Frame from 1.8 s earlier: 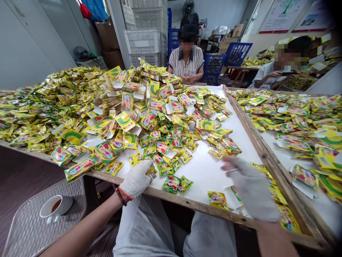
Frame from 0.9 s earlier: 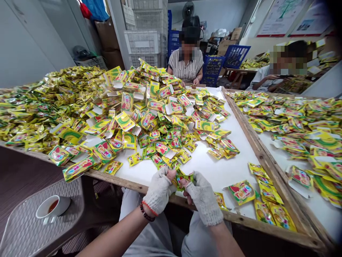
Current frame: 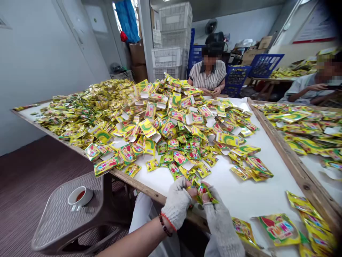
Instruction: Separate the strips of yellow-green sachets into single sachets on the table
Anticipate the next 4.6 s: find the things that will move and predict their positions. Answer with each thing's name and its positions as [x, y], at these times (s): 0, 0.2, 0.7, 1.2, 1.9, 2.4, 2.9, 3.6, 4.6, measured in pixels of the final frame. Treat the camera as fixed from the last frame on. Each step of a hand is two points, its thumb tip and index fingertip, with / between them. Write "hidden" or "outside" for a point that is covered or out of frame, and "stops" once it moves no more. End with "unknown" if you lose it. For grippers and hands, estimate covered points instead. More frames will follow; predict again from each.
bunch of yellow-green sachets: [202, 190] [203, 188] [200, 191] [196, 199] [213, 197] [210, 202] [209, 198] hidden hidden
small yellow printed carton: hidden hidden hidden hidden [189, 185] [193, 199] [196, 196] [200, 194] [195, 203]
left hand: [198, 188]/[189, 188] [192, 182]/[187, 184] [178, 173]/[179, 168] unknown
right hand: [205, 192]/[205, 184] [207, 191]/[201, 181] [200, 191]/[198, 187] [199, 202]/[195, 193] [214, 199]/[212, 192] [213, 200]/[212, 198] [214, 197]/[211, 198] [212, 200]/[207, 200] [208, 211]/[205, 222]

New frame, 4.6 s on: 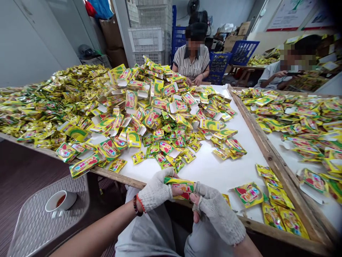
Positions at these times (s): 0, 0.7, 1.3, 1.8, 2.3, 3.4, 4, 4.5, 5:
small yellow printed carton: [180, 188] [202, 167] hidden hidden hidden hidden hidden hidden hidden
bunch of yellow-green sachets: hidden hidden [174, 164] [189, 168] [187, 167] [186, 178] [181, 178] [186, 183] [184, 181]
small yellow printed carton: [133, 138] [133, 138] [133, 138] [133, 138] [133, 138] [132, 138] [167, 174] [173, 182] [177, 182]
left hand: [185, 193]/[179, 181] [170, 173]/[166, 160] [169, 171]/[165, 164] [170, 168]/[166, 166] [175, 161]/[173, 164] [133, 146]/[135, 140] [165, 179]/[169, 160] [166, 188]/[172, 171] [171, 187]/[175, 170]
right hand: [191, 193]/[189, 202] [204, 176]/[202, 185] [178, 166]/[180, 163] [191, 168]/[190, 168] [191, 168]/[188, 167] [184, 174]/[183, 173] [182, 175]/[179, 173] [185, 178]/[184, 181] [188, 181]/[182, 179]

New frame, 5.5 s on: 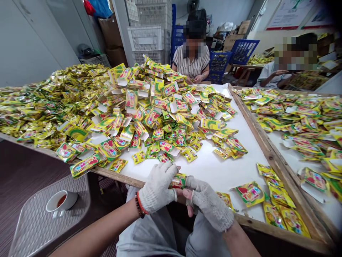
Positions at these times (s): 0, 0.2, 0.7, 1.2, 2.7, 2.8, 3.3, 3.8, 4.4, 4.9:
bunch of yellow-green sachets: hidden hidden hidden [139, 160] [172, 177] [173, 178] [176, 170] [181, 167] [186, 179] [186, 176]
small yellow printed carton: [141, 130] [141, 130] [141, 130] [141, 130] [141, 130] [141, 130] [141, 130] [142, 133] [170, 178] [173, 178]
left hand: [183, 193]/[181, 172] [183, 189]/[179, 168] [170, 175]/[169, 164] [141, 161]/[140, 156] [170, 172]/[168, 177] [171, 174]/[170, 177] [165, 164]/[167, 166] [147, 142]/[147, 133] [164, 183]/[171, 169] [166, 184]/[174, 167]
right hand: [183, 188]/[178, 191] [182, 185]/[181, 193] [190, 179]/[194, 188] [176, 166]/[175, 164] unknown

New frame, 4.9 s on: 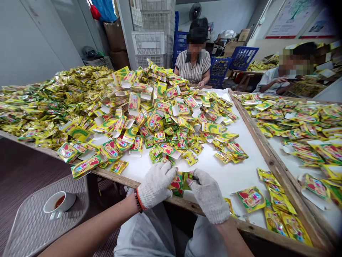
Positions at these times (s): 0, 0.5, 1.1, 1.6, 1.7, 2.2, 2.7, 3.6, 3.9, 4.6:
bunch of yellow-green sachets: hidden hidden hidden [167, 162] [169, 162] [174, 169] [183, 175] [188, 176] [192, 173] [194, 179]
small yellow printed carton: [167, 148] [167, 148] [167, 148] [167, 148] [167, 148] [167, 148] [167, 148] [167, 148] [169, 149] [179, 175]
left hand: [167, 187]/[176, 170] [172, 189]/[179, 170] [174, 178]/[171, 174] [165, 163]/[164, 158] [167, 164]/[165, 158] [173, 167]/[173, 163] [179, 169]/[177, 166] [182, 171]/[180, 175] [164, 153]/[170, 148] [169, 180]/[180, 167]
right hand: [190, 178]/[188, 175] [187, 182]/[181, 182] [185, 179]/[186, 190] [250, 164]/[245, 158] [214, 159]/[211, 157] [191, 168]/[198, 173] [187, 177]/[192, 182] [188, 174]/[187, 172] [193, 170]/[193, 170] [193, 175]/[190, 173]

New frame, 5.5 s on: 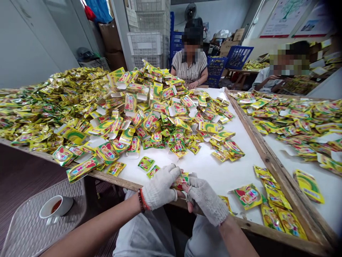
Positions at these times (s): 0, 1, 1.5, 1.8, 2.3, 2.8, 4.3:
bunch of yellow-green sachets: hidden [157, 175] [164, 164] [174, 169] [178, 170] [186, 173] [204, 182]
left hand: [180, 188]/[182, 172] [155, 174]/[157, 171] [165, 167]/[159, 163] [169, 171]/[165, 166] [169, 166]/[167, 167] [180, 169]/[179, 172] [188, 189]/[194, 173]
right hand: [184, 184]/[184, 195] [182, 153]/[184, 149] [180, 159]/[182, 155] [179, 174]/[180, 172] [181, 175]/[184, 183] [189, 170]/[187, 168] [203, 180]/[199, 177]

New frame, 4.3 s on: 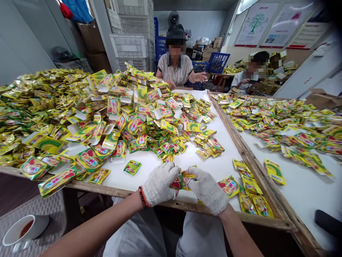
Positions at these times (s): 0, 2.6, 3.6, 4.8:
bunch of yellow-green sachets: hidden [175, 157] [175, 165] hidden
left hand: [174, 189]/[179, 172] [144, 177]/[144, 183] [175, 166]/[173, 165] [157, 181]/[160, 161]
right hand: [187, 178]/[184, 176] [174, 159]/[176, 156] [176, 164]/[176, 160] unknown

